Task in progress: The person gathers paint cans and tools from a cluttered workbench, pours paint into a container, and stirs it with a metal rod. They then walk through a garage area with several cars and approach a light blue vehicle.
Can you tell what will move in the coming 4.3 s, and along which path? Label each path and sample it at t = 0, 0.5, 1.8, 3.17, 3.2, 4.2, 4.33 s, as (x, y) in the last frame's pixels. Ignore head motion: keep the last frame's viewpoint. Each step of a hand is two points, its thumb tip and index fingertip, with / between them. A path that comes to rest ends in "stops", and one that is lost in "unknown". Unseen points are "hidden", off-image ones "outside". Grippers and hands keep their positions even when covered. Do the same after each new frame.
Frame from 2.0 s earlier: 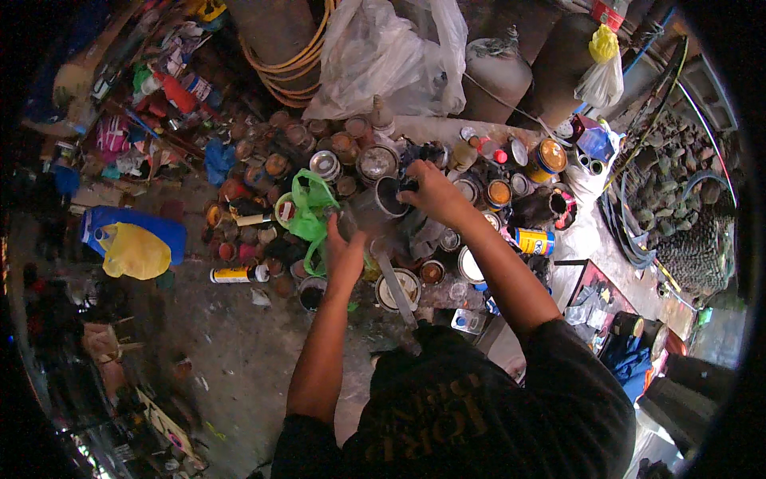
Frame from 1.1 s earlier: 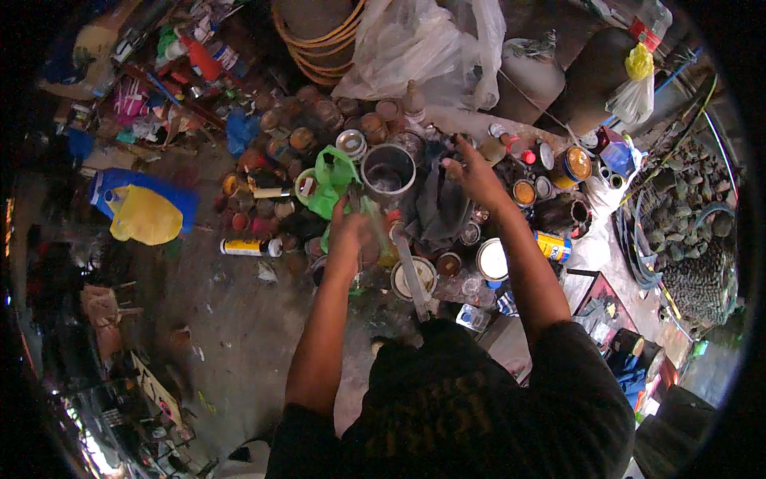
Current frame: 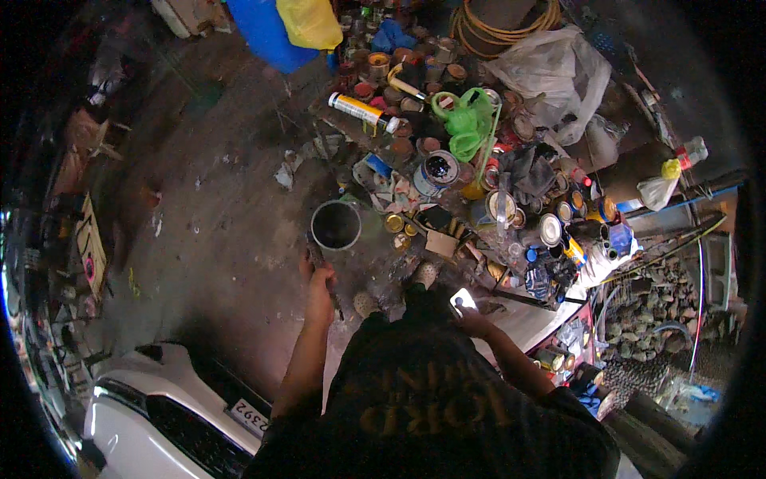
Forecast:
paint spray gun with metal cup: (329, 237) (352, 238) (342, 225) (359, 210) (356, 211) (328, 195) (337, 199)
left hand: (331, 271)/(316, 249) (348, 272)/(334, 249) (341, 255)/(328, 244) (361, 248)/(345, 231) (360, 246)/(344, 229) (328, 223)/(333, 214) (334, 227)/(339, 219)
right hand: (447, 320)/(451, 304) (441, 185)/(446, 154) (439, 185)/(437, 141) (453, 149)/(460, 134) (463, 146)/(469, 134) (550, 268)/(559, 269) (548, 262)/(557, 260)

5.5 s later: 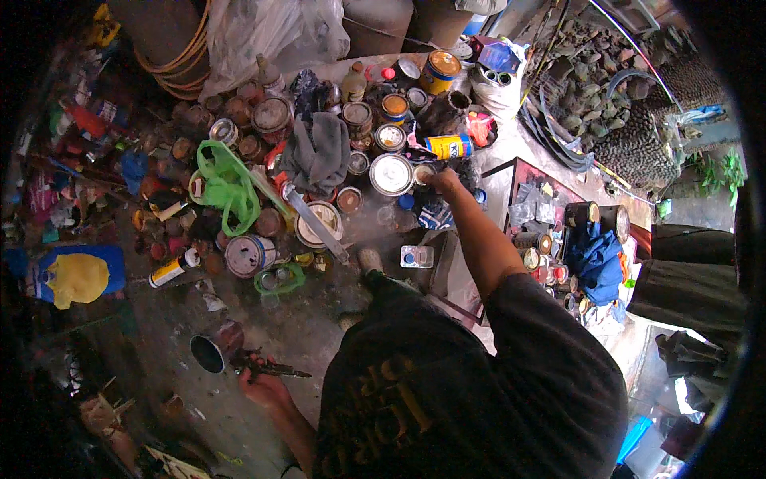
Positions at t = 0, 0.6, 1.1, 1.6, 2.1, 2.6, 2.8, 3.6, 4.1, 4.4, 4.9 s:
paint spray gun with metal cup: (225, 353) (224, 345) (249, 345) (248, 363) (237, 376) (229, 402) (225, 409) (205, 424) (151, 456) (213, 414) (253, 379)
left hand: (243, 370)/(243, 357) (243, 364)/(243, 353) (267, 362)/(253, 357) (267, 379)/(251, 376) (256, 395)/(244, 389) (249, 416)/(239, 409) (250, 422)/(241, 416) (227, 440)/(207, 432) (174, 471)/(149, 464) (234, 432)/(217, 418) (276, 397)/(273, 389)
right hand: (420, 177)/(437, 180) (434, 175)/(446, 179) (420, 144)/(430, 143) (438, 126)/(443, 111) (361, 284)/(347, 274) (389, 325)/(385, 315) (382, 327)/(377, 318) (369, 333)/(367, 323) (369, 339)/(361, 328) (380, 337)/(378, 328) (385, 348)/(387, 338)

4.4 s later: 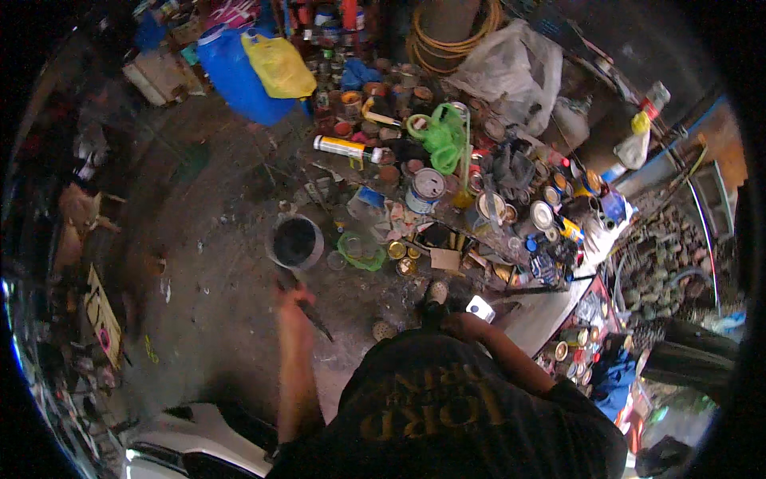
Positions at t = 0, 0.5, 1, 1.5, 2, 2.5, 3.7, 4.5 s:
paint spray gun with metal cup: (294, 257) (331, 278) (352, 278) (356, 274) (376, 268) (406, 254) (430, 271) (432, 298)
left hand: (299, 289)/(285, 267) (339, 308)/(337, 302) (351, 307)/(335, 290) (353, 301)/(343, 284) (371, 289)/(365, 273) (402, 274)/(393, 258) (418, 279)/(423, 258) (425, 317)/(423, 289)
right hand: (448, 330)/(446, 326) (450, 339)/(453, 335) (454, 336)/(454, 328) (458, 342)/(462, 338) (469, 326)/(474, 327) (484, 306)/(487, 306) (449, 358)/(452, 359) (521, 381)/(542, 374)

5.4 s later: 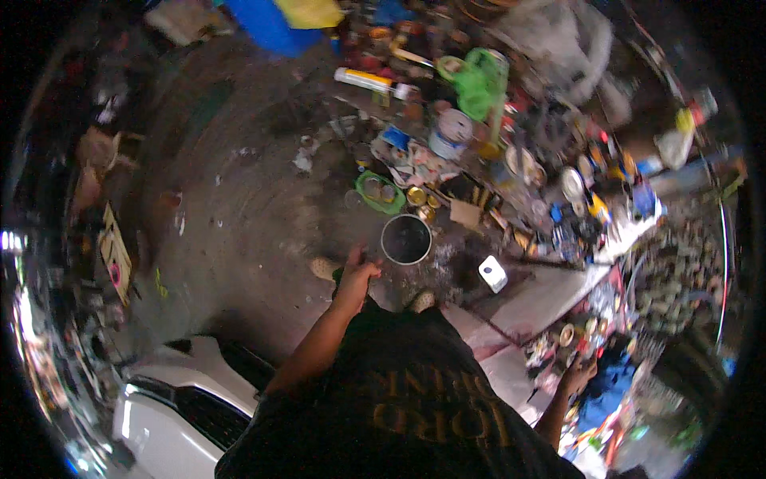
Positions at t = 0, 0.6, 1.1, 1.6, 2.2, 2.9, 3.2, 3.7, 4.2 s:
paint spray gun with metal cup: (394, 247) (223, 237) (170, 242) (144, 212) (180, 209) (228, 192) (263, 167) (242, 174) (223, 176)
round gray spray cup lid: (580, 363) (240, 204) (149, 217) (134, 189) (167, 188) (234, 183) (270, 156) (245, 161) (219, 162)
left hand: (377, 272)/(370, 246) (220, 259)/(222, 245) (176, 257)/(182, 246) (151, 222)/(159, 216) (184, 223)/(196, 208) (222, 214)/(227, 215) (253, 202)/(255, 193) (242, 198)/(241, 194) (227, 201)/(230, 199)
right hand: (576, 352)/(596, 353) (254, 228)/(254, 208) (167, 238)/(156, 216) (146, 211)/(138, 196) (169, 206)/(173, 185) (295, 231)/(311, 236) (296, 186)/(311, 189) (321, 183)/(332, 188) (322, 199)/(330, 192)

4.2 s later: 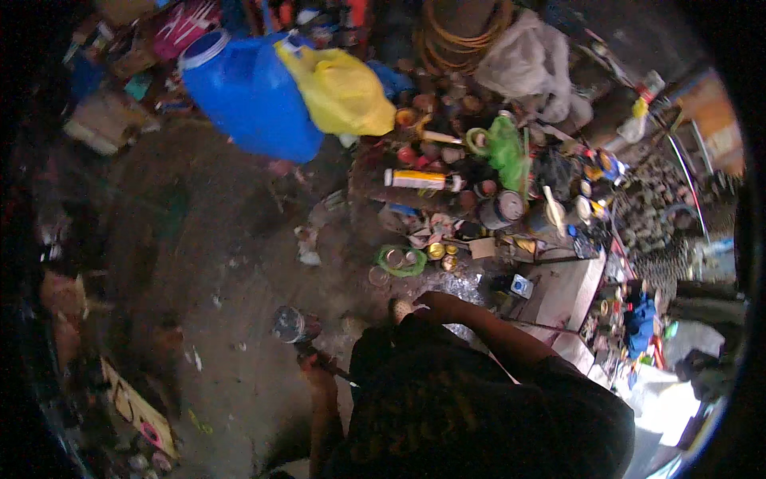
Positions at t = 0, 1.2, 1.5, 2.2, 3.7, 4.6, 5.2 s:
paint spray gun with metal cup: (300, 336) (379, 292) (375, 277) (441, 139) (468, 118) stops
round gray spray cup lid: (287, 323) (374, 273) (371, 258) (442, 116) (478, 106) stops
green plastic bag: (505, 153) (504, 153) (517, 156) (522, 160) (523, 179) (518, 174) (514, 129)
roll of masking tape: (479, 140) (485, 135) (513, 132) (517, 138) hidden (513, 145) (602, 167)
left hand: (313, 357)/(310, 351) (380, 318)/(376, 314) (379, 302)/(369, 298) (436, 165)/(436, 168) (512, 154)/(507, 146) (503, 149)/(494, 139) (508, 115)/(499, 99)
right hand: (418, 316)/(415, 304) (503, 122)/(506, 112) (537, 125)/(531, 124) (536, 131)/(536, 126) (516, 143)/(515, 141) (523, 152)/(530, 139) (608, 166)/(609, 158)

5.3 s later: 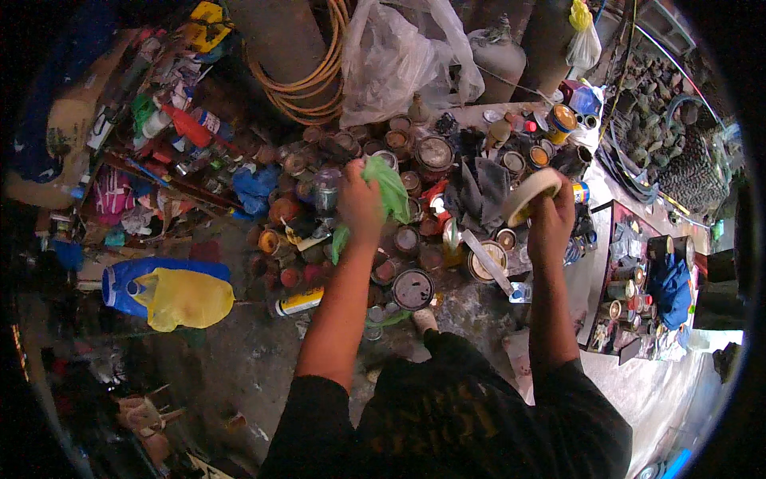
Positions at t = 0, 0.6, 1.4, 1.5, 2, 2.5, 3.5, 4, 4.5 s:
green plastic bag: (381, 194) (384, 211) (389, 218) stops
roll of masking tape: (531, 198) (490, 317) (349, 437) (341, 454) outside (399, 462) (396, 382) (390, 379) (390, 381)
left hand: (374, 180)/(357, 164) (427, 213)/(425, 196) (342, 457)/(345, 429) (341, 470)/(335, 447) outside (371, 425)/(378, 415) (385, 353)/(394, 347) stops
right hand: (543, 192)/(543, 173) (505, 306)/(498, 290) (363, 417)/(360, 421) (351, 446)/(348, 441) outside (418, 338)/(416, 331) (353, 217)/(348, 205) (362, 220)/(359, 207) (365, 230)/(365, 215)

